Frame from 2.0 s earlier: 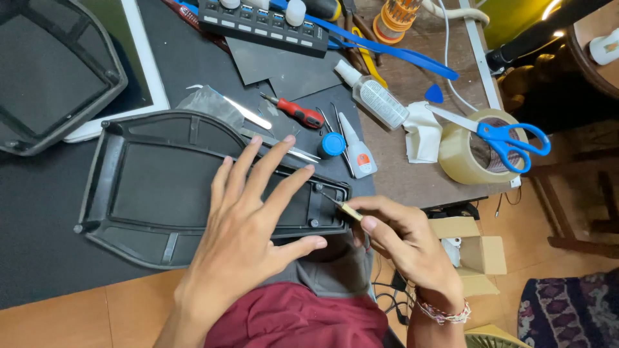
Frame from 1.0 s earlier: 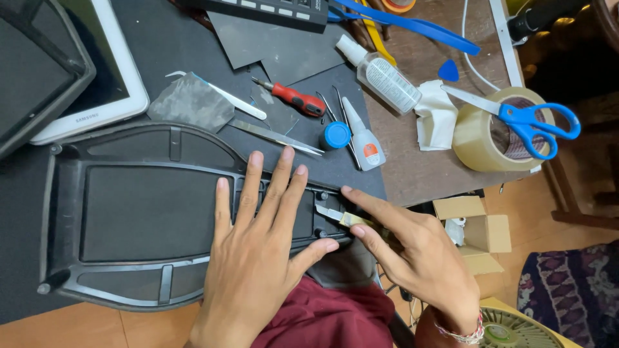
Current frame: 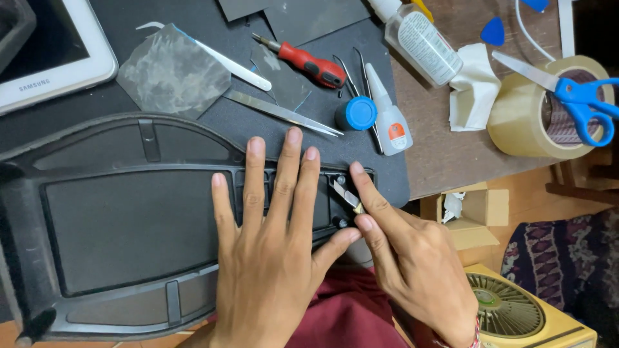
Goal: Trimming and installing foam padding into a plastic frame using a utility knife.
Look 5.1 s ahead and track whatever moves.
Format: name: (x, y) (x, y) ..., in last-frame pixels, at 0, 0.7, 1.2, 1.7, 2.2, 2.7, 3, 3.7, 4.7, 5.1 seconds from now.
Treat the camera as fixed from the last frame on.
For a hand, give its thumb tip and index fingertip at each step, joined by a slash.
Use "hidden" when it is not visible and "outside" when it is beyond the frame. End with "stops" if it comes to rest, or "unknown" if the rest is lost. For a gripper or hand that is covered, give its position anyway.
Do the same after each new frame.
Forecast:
black plastic frame with foam padding: (166, 228) (171, 228) (172, 229) (173, 235) (174, 237) (175, 236) (178, 226) (178, 208) stops
utility knife with pale yellow handle: (357, 207) (352, 207) (348, 207) (347, 208) (349, 208) (368, 211) (371, 216) (384, 210) (379, 210) (378, 210)
left hand: (362, 228)/(314, 150) (346, 239)/(310, 153) (341, 237)/(312, 152) (340, 231)/(317, 158) (345, 233)/(318, 157) (360, 240)/(318, 154) (360, 255)/(351, 171) (344, 262)/(353, 180) stops
right hand: (364, 222)/(355, 167) (360, 222)/(354, 172) (352, 219)/(355, 175) (350, 223)/(358, 173) (348, 225)/(357, 174) (369, 229)/(365, 176) (378, 234)/(364, 183) (387, 223)/(357, 177) (388, 224)/(358, 178) (386, 224)/(363, 179)

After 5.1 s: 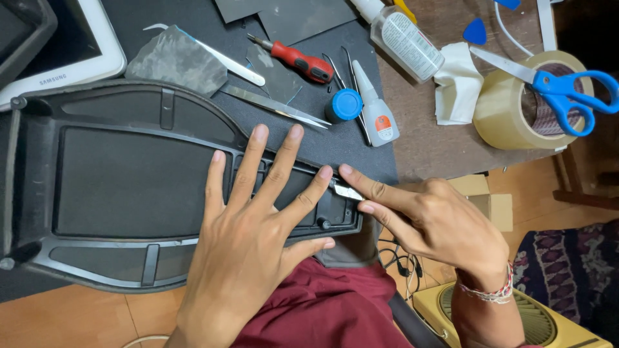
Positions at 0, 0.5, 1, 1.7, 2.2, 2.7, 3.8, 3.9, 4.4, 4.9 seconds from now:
left hand: (331, 246)/(333, 166) (332, 248)/(333, 166) (331, 247)/(331, 165) (332, 249)/(334, 169) (330, 245)/(329, 172) (334, 248)/(333, 175) (334, 246)/(339, 174) (333, 245)/(338, 176) (327, 245)/(330, 176) (323, 243)/(323, 175)

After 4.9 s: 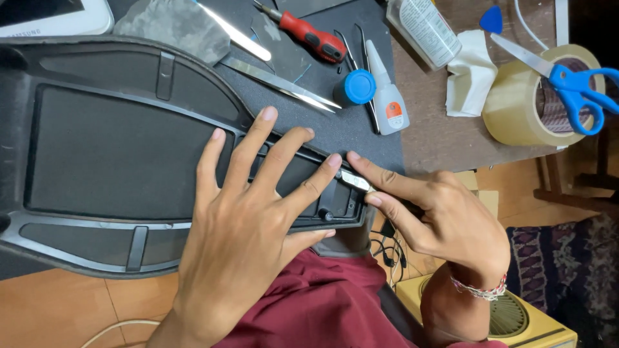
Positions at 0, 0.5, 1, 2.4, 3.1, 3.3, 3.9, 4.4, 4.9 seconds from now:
left hand: (329, 233)/(335, 160) (326, 231)/(335, 156) (330, 232)/(338, 159) (332, 235)/(343, 163) stops
right hand: (377, 197)/(352, 154) (373, 198)/(351, 154) (377, 197)/(352, 154) (374, 206)/(357, 156) (371, 208)/(363, 160) stops

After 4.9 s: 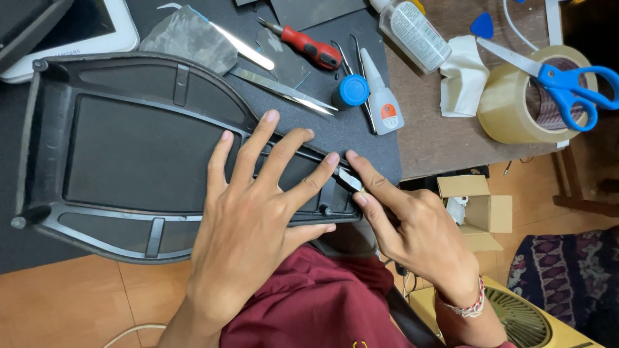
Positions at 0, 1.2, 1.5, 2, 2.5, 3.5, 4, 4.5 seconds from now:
black plastic frame with foam padding: (181, 160) (189, 169) (185, 170) (199, 178) (183, 186) (184, 214) (196, 211) (196, 204)
utility knife with pale yellow handle: (359, 189) (378, 190) (381, 193) (387, 224) (369, 227) (360, 205) (370, 209) (349, 238)
left hand: (329, 227)/(336, 158) (326, 240)/(297, 207) (334, 234)/(303, 200) (360, 213)/(355, 223) (326, 235)/(332, 225) (313, 219)/(308, 192) (317, 226)/(299, 216) (312, 269)/(304, 241)
right hand: (362, 201)/(352, 157) (386, 202)/(362, 161) (376, 205)/(372, 155) (372, 235)/(378, 182) (349, 254)/(348, 198) (364, 222)/(345, 178) (374, 225)/(351, 182) (353, 251)/(327, 212)

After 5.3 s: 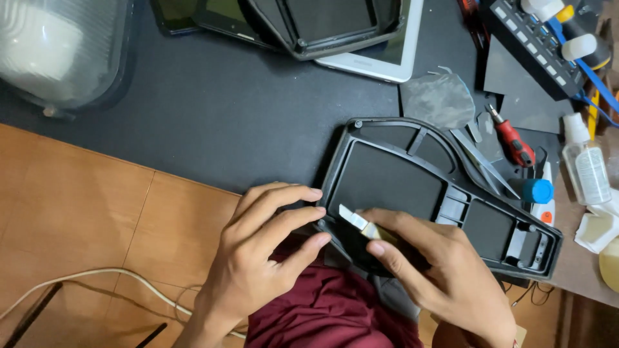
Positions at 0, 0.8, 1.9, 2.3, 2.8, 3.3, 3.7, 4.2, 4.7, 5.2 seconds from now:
black plastic frame with foam padding: (426, 198) (396, 193) (433, 194) (468, 198) (488, 195) (494, 190) (525, 211) (561, 248) (558, 277) (553, 277)
utility knife with pale yellow handle: (372, 231) (363, 226) (559, 244) (574, 256) (586, 263) (579, 275) outside outside outside outside
left hand: (328, 231)/(321, 212) (311, 208)/(321, 212) (481, 266)/(469, 223) (569, 261)/(558, 226) (571, 261)/(571, 227) (565, 260)/(558, 239) (597, 281)/(582, 280) outside outside outside
right hand: (372, 246)/(355, 220) (365, 237)/(347, 219) (572, 248)/(541, 221) (576, 264)/(572, 239) (581, 272)/(575, 240) (571, 285)/(571, 241) outside/(595, 256) outside outside outside

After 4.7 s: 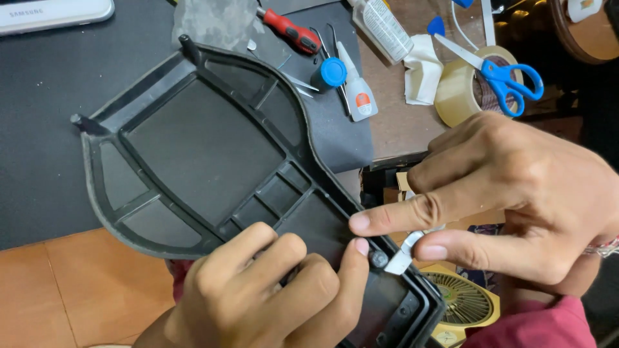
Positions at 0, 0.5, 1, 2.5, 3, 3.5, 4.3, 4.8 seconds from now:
black plastic frame with foam padding: (247, 184) (234, 189) (231, 190) (218, 194) (240, 201) (236, 205) (234, 210) (233, 210)
utility knife with pale yellow handle: (414, 241) (393, 258) (386, 261) hidden hidden (393, 301) (383, 301) (382, 312)
left hand: (354, 251)/(358, 253) (348, 263)/(345, 266) (338, 272)/(340, 272) (331, 268)/(324, 273) (345, 282)/(345, 293) (342, 303)/(335, 294) (335, 308)/(329, 304) (330, 307)/(329, 305)
right hand: (420, 251)/(353, 227) (398, 274)/(328, 250) (394, 277)/(323, 256) unknown

